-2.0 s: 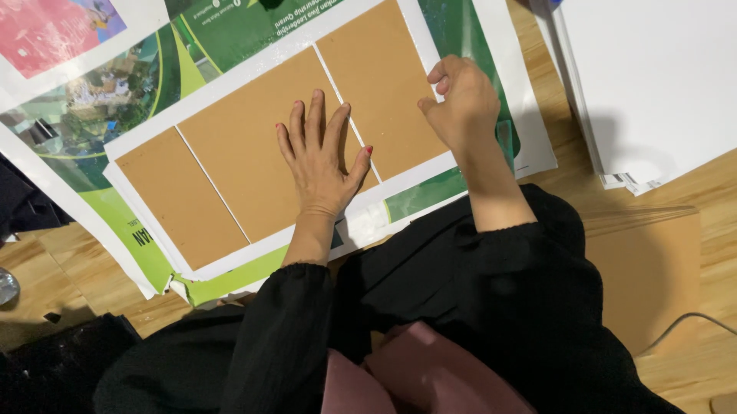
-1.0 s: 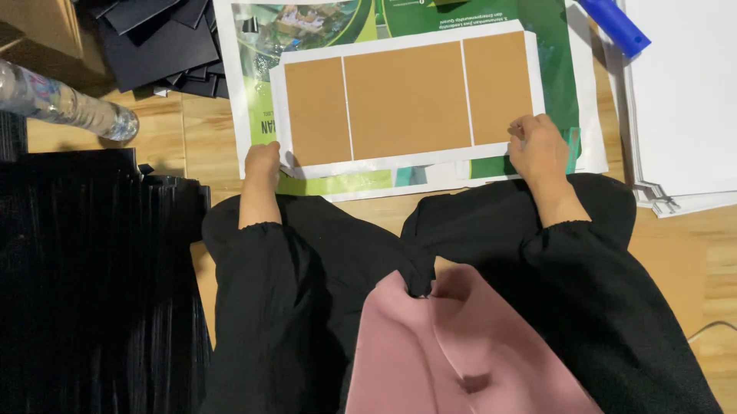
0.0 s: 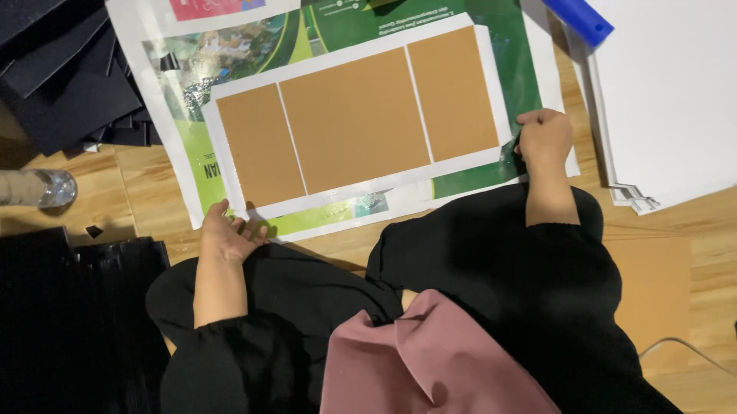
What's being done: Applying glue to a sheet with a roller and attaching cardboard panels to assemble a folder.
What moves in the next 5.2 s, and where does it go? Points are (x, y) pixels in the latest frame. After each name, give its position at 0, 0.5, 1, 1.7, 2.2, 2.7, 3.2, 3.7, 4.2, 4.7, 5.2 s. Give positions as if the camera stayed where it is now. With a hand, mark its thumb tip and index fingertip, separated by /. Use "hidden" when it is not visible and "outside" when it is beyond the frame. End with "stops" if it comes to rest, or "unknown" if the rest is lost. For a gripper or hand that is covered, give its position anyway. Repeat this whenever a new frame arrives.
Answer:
three-panel cardboard folder cover: (355, 120) (355, 120) (355, 120) (357, 118) (357, 111) (355, 111) (357, 107) (355, 107) (352, 102) (297, 115) (308, 102)
left hand: (225, 201)/(229, 222) (226, 204)/(237, 212) (229, 203)/(241, 209) (238, 205)/(241, 208) (225, 203)/(230, 205) (226, 199)/(237, 203) (251, 191)/(228, 190) (271, 184)/(269, 184) (283, 188)/(271, 180) (192, 163)/(179, 147) (207, 137)/(192, 120)
right hand: (534, 122)/(519, 121) (536, 127)/(512, 125) (535, 128)/(513, 125) (534, 134)/(514, 125) (533, 131)/(514, 124) (531, 125)/(515, 124) (530, 127)/(513, 124) (519, 125)/(510, 125) (521, 123)/(511, 121) (501, 122)/(492, 117) (423, 108)/(442, 78)

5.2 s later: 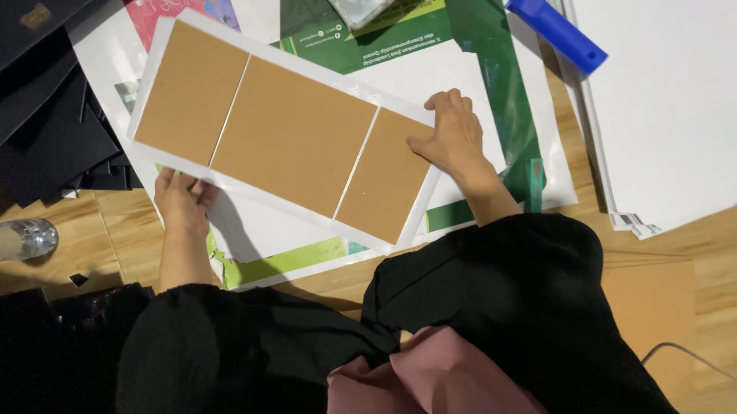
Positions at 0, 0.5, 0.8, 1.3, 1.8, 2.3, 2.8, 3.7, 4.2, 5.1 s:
three-panel cardboard folder cover: (293, 137) (280, 146) (280, 148) (282, 146) (281, 145) (277, 146) (280, 147) (277, 146) (279, 150) (289, 167)
small green utility knife: (534, 185) (534, 185) (534, 185) (534, 185) (534, 185) (455, 163) (373, 139) (404, 220) (352, 141) (367, 171)
left hand: (189, 180)/(173, 163) (182, 148)/(154, 134) (310, 160)/(353, 117) (317, 173)/(340, 135) (318, 157)/(340, 135) (313, 160)/(336, 139) (316, 161)/(337, 142) (310, 161)/(335, 141) (310, 162)/(331, 142) (295, 167)/(318, 85)
right hand: (411, 142)/(429, 110) (391, 205)/(410, 173) (390, 211)/(396, 176) (392, 209)/(376, 161) (392, 217)/(375, 182) (533, 168)/(545, 153) (386, 153)/(373, 133) (412, 228)/(409, 217) (363, 156)/(355, 137) (377, 184)/(370, 169)

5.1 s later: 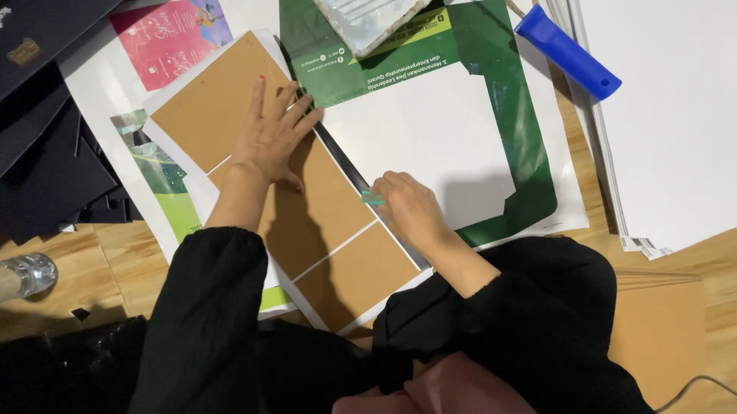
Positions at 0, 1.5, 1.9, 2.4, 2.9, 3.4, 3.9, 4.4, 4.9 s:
small green utility knife: (374, 199) (374, 194) (377, 190) (328, 135) (386, 227) (308, 108) (310, 133) (272, 62) (261, 61)
left hand: (299, 194)/(321, 110) (274, 155)/(304, 92) (287, 177)/(295, 92) (292, 173)/(292, 89) (289, 172)/(289, 96) stops
right hand: (384, 210)/(377, 196) (384, 208)/(378, 195) (379, 202)/(378, 184) (339, 147)/(337, 131) (394, 238)/(392, 225) (317, 123)/(318, 106) (321, 144)/(320, 131) (283, 82)/(284, 64) (271, 72)/(270, 55)

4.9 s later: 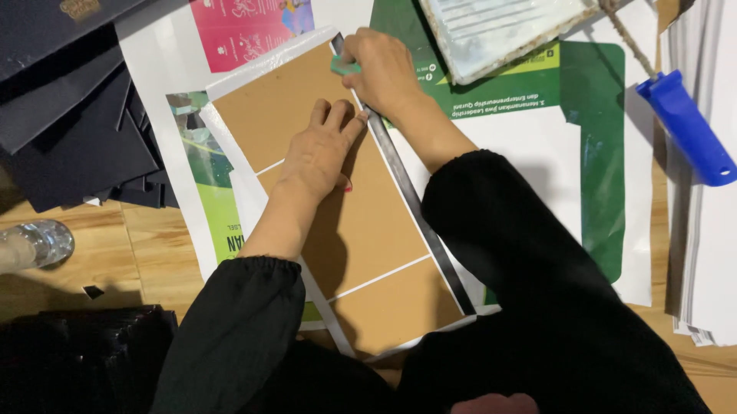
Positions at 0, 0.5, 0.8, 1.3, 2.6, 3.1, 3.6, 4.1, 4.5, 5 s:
small green utility knife: (347, 68) (365, 70) (384, 101) (379, 129) (455, 292) (411, 136) (372, 106) (372, 64) (355, 37) (387, 115)
left hand: (348, 188)/(362, 112) (348, 190)/(362, 113) (350, 193)/(352, 124) (345, 196)/(360, 106) (414, 235)/(408, 193) (411, 234)/(409, 194) (410, 231)/(406, 191) (411, 232)/(407, 192) (411, 232)/(408, 194) (411, 233)/(389, 188)
right hand: (347, 75)/(353, 58) (357, 79)/(368, 60) (375, 118)/(381, 102) (379, 147)/(383, 131) (452, 292)/(452, 280) (402, 147)/(410, 129) (378, 110)/(374, 97) (366, 87)/(370, 71) (352, 61)/(357, 39) (380, 126)/(387, 107)

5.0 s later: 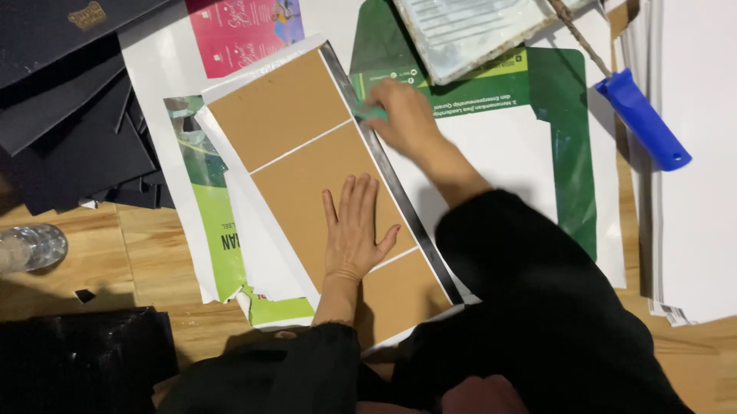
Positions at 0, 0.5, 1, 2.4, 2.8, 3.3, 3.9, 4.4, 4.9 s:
three-panel cardboard folder cover: (334, 210) (338, 214) (338, 207) (351, 193) (352, 193) (344, 193) stops
small green utility knife: (370, 112) (439, 279) (487, 270) (593, 242) (593, 242) (448, 192) (442, 192) (422, 186) (458, 272)
left hand: (397, 223)/(374, 181) (417, 267)/(379, 179) (394, 264)/(421, 225) (344, 204)/(411, 142) (339, 198)/(391, 158) (351, 184)/(398, 168) (357, 177)/(388, 164) (350, 189)/(388, 169) (337, 196)/(356, 122)
right hand: (364, 123)/(370, 105) (439, 281)/(439, 264) (477, 279)/(478, 258) (448, 247)/(458, 216) (479, 263)/(480, 224) (457, 202)/(453, 175) (444, 206)/(442, 192) (427, 199)/(425, 186) (457, 268)/(454, 256)

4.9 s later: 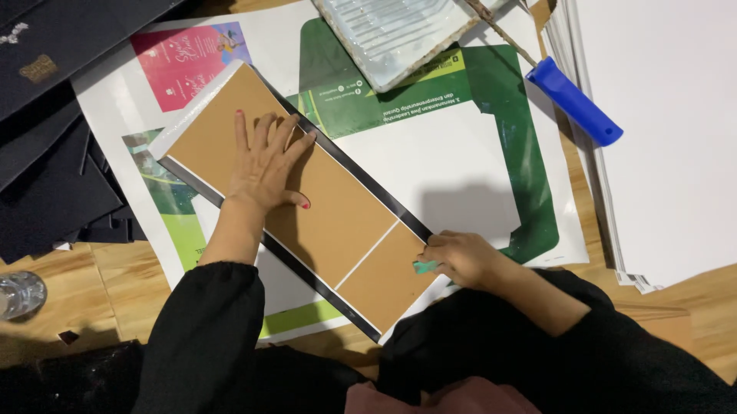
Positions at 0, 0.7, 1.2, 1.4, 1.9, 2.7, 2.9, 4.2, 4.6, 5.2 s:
small green utility knife: (427, 267) (357, 179) (421, 258) (386, 192) (349, 162) (317, 152) (309, 122) (432, 230) (378, 152) (242, 63)
left hand: (304, 208)/(313, 136) (305, 206)/(298, 125) (306, 207)/(299, 125) (305, 208)/(298, 126) (305, 204)/(296, 124) (306, 208)/(278, 101) (306, 208)/(282, 103) (305, 205)/(296, 109) (303, 205)/(292, 113) (307, 205)/(291, 116)
right hand: (427, 264)/(424, 252) (358, 185)/(354, 171) (426, 259)/(421, 248) (387, 204)/(390, 188) (347, 173)/(349, 157) (320, 154)/(316, 139) (319, 141)/(316, 125) (441, 231)/(433, 227) (374, 162)/(373, 146) (257, 92)/(249, 74)

